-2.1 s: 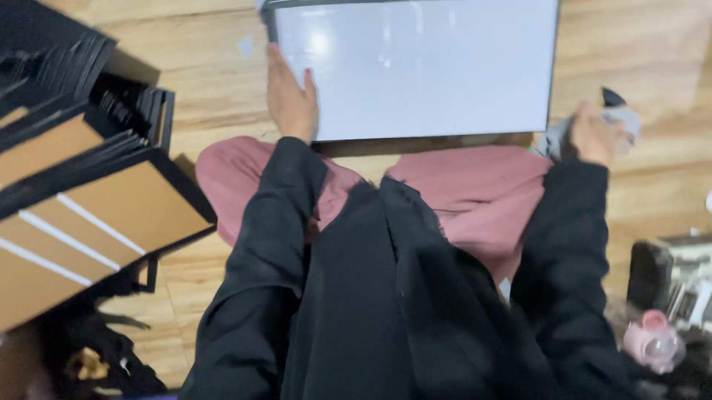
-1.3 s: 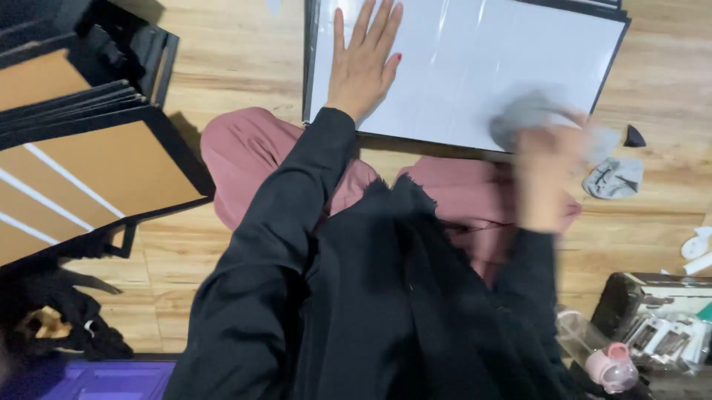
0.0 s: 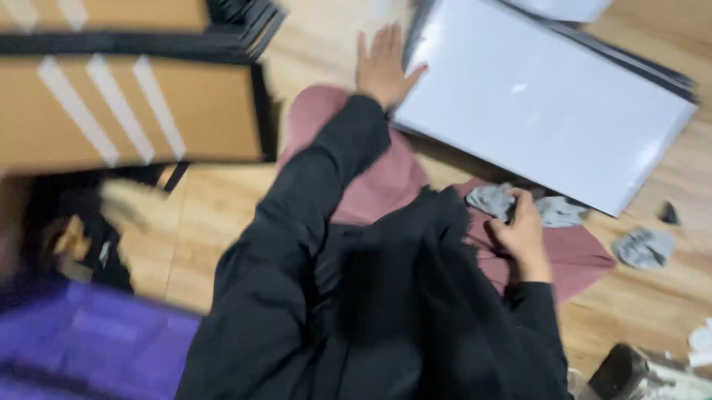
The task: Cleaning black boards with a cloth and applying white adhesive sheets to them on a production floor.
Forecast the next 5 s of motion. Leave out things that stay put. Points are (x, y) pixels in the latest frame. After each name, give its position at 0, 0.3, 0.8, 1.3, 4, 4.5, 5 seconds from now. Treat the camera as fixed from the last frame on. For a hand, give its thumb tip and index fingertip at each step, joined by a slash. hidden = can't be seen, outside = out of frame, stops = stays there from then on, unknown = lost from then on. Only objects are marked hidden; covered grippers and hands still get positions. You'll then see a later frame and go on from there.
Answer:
grey wiping cloth: (514, 206) (488, 193) (499, 197) stops
black-edged brown board: (122, 109) (122, 109) (122, 109) (322, 54) hidden (541, 101) (541, 101)
white adhesive sheet: (562, 9) (562, 9) (562, 9) (562, 9) (594, 116) (546, 104) (545, 104)
left hand: (421, 68)/(399, 24) (286, 79)/(256, 22) (234, 109)/(181, 43) (304, 38)/outside outside outside outside/(431, 2)
right hand: (499, 221)/(509, 194) (514, 181)/(523, 182) (283, 176)/(287, 124) (448, 124)/(490, 81) unknown

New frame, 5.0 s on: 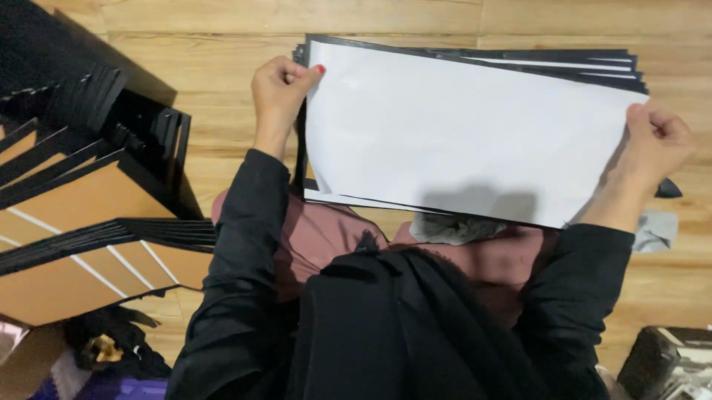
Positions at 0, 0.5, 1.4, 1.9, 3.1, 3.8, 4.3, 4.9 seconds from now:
white adhesive sheet: (467, 133) (457, 138) (458, 139) (454, 143) (457, 160) (454, 146) (455, 160) (455, 160)
left hand: (320, 68)/(303, 81) (317, 67)/(301, 82) (317, 67)/(301, 81) (317, 65)/(298, 72) (294, 159)/(293, 138) (466, 189)/(497, 132) (462, 106)/(504, 57) (454, 121)/(484, 81)
right hand: (635, 105)/(643, 119) (629, 105)/(634, 118) (626, 107)/(631, 117) (636, 109)/(631, 116) (593, 216)/(594, 204) (598, 213)/(599, 204) unknown

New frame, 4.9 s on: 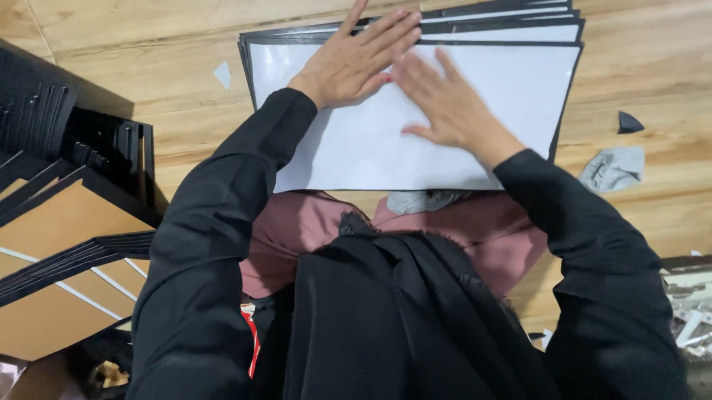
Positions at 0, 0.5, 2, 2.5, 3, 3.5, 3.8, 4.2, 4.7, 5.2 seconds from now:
right hand: (399, 132)/(392, 71) (413, 262)/(376, 234) (311, 143)/(310, 83) (277, 162)/(264, 138) (297, 201)/(288, 168) (437, 99)/(492, 80) (476, 126)/(528, 116) (504, 144)/(551, 148) (454, 84)/(503, 52) (528, 94)/(576, 81)

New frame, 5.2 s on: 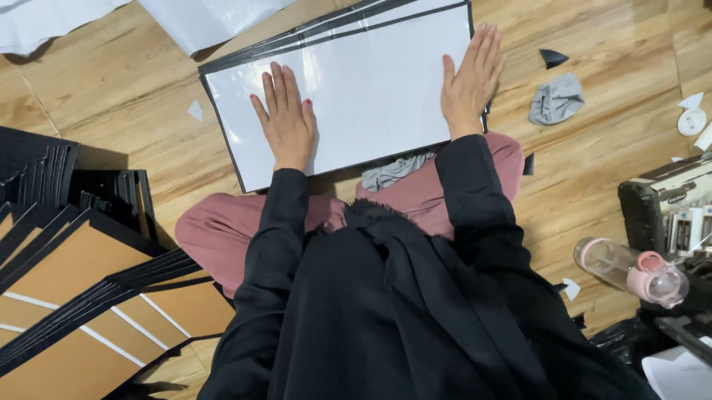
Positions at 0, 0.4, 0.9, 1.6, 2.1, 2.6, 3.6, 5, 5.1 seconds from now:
left hand: (303, 98)/(285, 66) (302, 98)/(284, 66) (299, 98)/(282, 66) (301, 95)/(283, 62) (299, 94)/(280, 60) (277, 96)/(249, 64) (301, 122)/(278, 94) (250, 136)/(209, 130) (246, 133)/(210, 129)
right hand: (452, 50)/(486, 26) (423, 50)/(460, 15) (468, 27)/outside outside outside unknown

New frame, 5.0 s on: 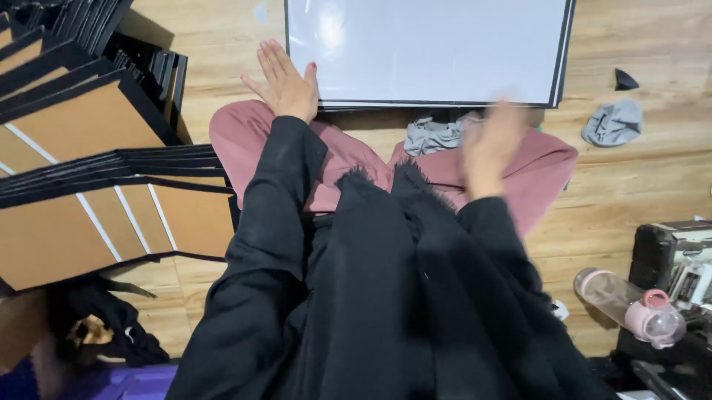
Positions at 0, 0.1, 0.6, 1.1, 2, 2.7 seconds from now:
grey wiping cloth: (436, 136) (436, 136) (398, 108) (291, 67) (309, 65) (402, 37)
left hand: (308, 59)/(270, 39) (304, 57)/(269, 39) (296, 43)/(292, 13) (283, 43)/(295, 21) outside (367, 21)/outside
right hand: (467, 114)/(510, 89) (429, 136)/(468, 101) (418, 92)/(408, 86) (291, 93)/(294, 93) (276, 65)/(262, 42) (376, 37)/(382, 1)

